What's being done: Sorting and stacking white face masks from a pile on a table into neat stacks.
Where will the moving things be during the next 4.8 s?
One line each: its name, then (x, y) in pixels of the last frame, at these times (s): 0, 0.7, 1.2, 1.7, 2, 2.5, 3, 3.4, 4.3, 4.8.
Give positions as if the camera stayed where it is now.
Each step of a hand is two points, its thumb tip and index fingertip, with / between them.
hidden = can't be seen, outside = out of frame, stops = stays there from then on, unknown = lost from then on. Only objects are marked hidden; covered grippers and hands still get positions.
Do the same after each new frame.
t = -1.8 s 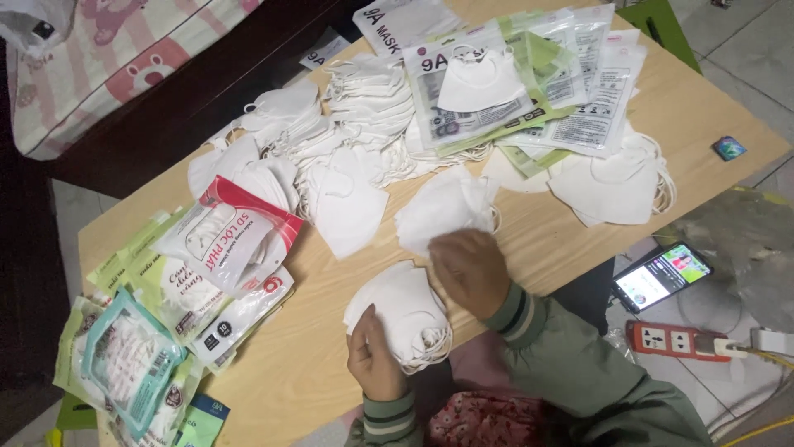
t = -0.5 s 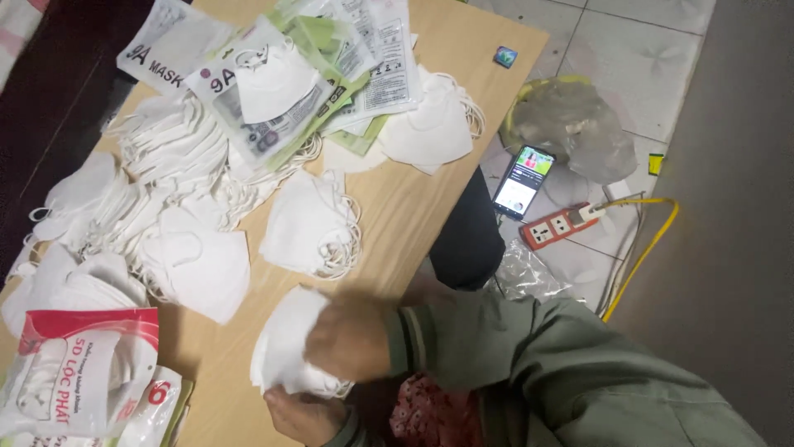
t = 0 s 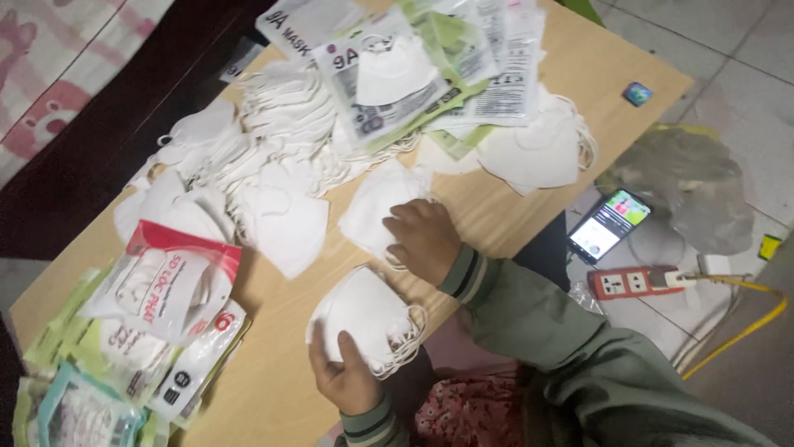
white face mask: (385, 205) (361, 279) (367, 319) (367, 319) hidden hidden hidden hidden hidden hidden
white face mask: hidden hidden (374, 216) (379, 213) (353, 294) (365, 319) (365, 319) hidden hidden hidden
white face mask: hidden hidden hidden hidden (388, 202) (388, 202) (379, 216) (355, 317) (367, 315) hidden
white face mask: hidden hidden hidden hidden hidden hidden hidden (377, 217) (383, 213) (360, 301)
left hand: (340, 335)/(318, 327) (319, 356)/(331, 328) (338, 342)/(305, 332) (339, 339)/(335, 325) (316, 355)/(334, 326) (342, 337)/(344, 330) (340, 342)/(320, 328) (334, 339)/(331, 327) (342, 338)/(316, 328) (335, 336)/(325, 324)
right hand: (391, 242)/(392, 227) (377, 289)/(377, 287) (391, 250)/(390, 238) (402, 231)/(401, 232) (373, 303)/(379, 308) (368, 264)/(375, 239) (379, 241)/(381, 237) (360, 362)/(371, 352) (393, 220)/(394, 227) (391, 260)/(375, 260)

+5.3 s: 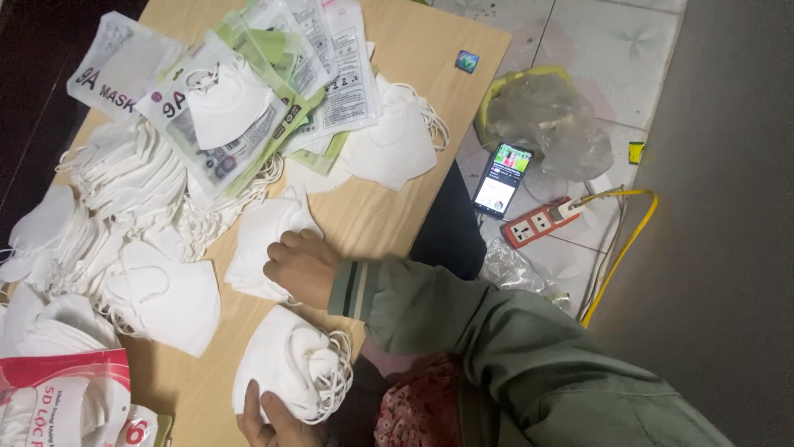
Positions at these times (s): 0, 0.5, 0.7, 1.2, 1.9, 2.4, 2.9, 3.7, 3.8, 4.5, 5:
stack of white face masks: (292, 364) (292, 364) (292, 364) (292, 364) (292, 364) (292, 364) (292, 364) (289, 367) (286, 372) (273, 374) (274, 375)
white face mask: (267, 245) (255, 257) (231, 316) (240, 399) (290, 336) (303, 315) (271, 402) (261, 381) (255, 385) hidden hidden
white face mask: hidden hidden hidden (264, 265) (264, 265) (264, 265) (264, 265) (264, 265) (272, 268) (253, 343) (231, 368)
left hand: (266, 393)/(258, 385) (270, 399)/(257, 390) (256, 411)/(257, 390) (269, 405)/(268, 391) (266, 411)/(268, 404) (254, 420)/(256, 411) (245, 434)/(246, 408) (252, 401)/(190, 411) (251, 401)/(177, 426) (219, 424)/(213, 413) (212, 435)/(214, 412)
right hand: (290, 278)/(285, 277) (276, 272)/(264, 273) (248, 343)/(248, 346) (255, 409)/(257, 397) (300, 316)/(292, 265) (319, 277)/(315, 264) (261, 372)/(250, 369) (290, 254)/(284, 206) (291, 253)/(291, 216) (267, 309)/(264, 285) (256, 335)/(263, 315)

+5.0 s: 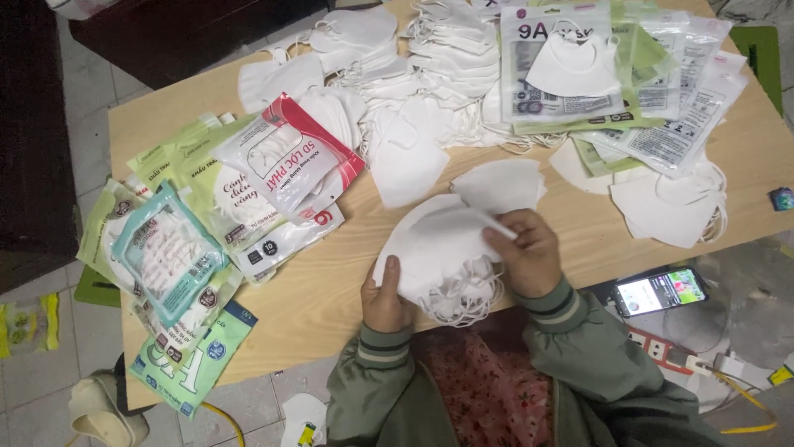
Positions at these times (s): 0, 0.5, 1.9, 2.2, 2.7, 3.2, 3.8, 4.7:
stack of white face masks: (428, 261) (431, 271) (416, 271) (408, 268) (386, 264) (363, 262) (354, 265) (372, 267)
white face mask: (457, 236) (440, 264) (444, 255) (450, 240) (461, 269) (450, 271) stops
left hand: (387, 260)/(393, 247) (411, 281)/(410, 252) (385, 267)/(361, 242) (389, 271)/(353, 247) (380, 271)/(335, 251) (353, 270)/(309, 257) (343, 272)/(300, 261) (365, 273)/(320, 257)
right hand: (486, 231)/(499, 223) (454, 255)/(466, 222) (480, 238)/(481, 228) (493, 231)/(493, 224) (464, 247)/(469, 227) (470, 246)/(468, 236) (468, 230)/(460, 224) (456, 250)/(463, 221)

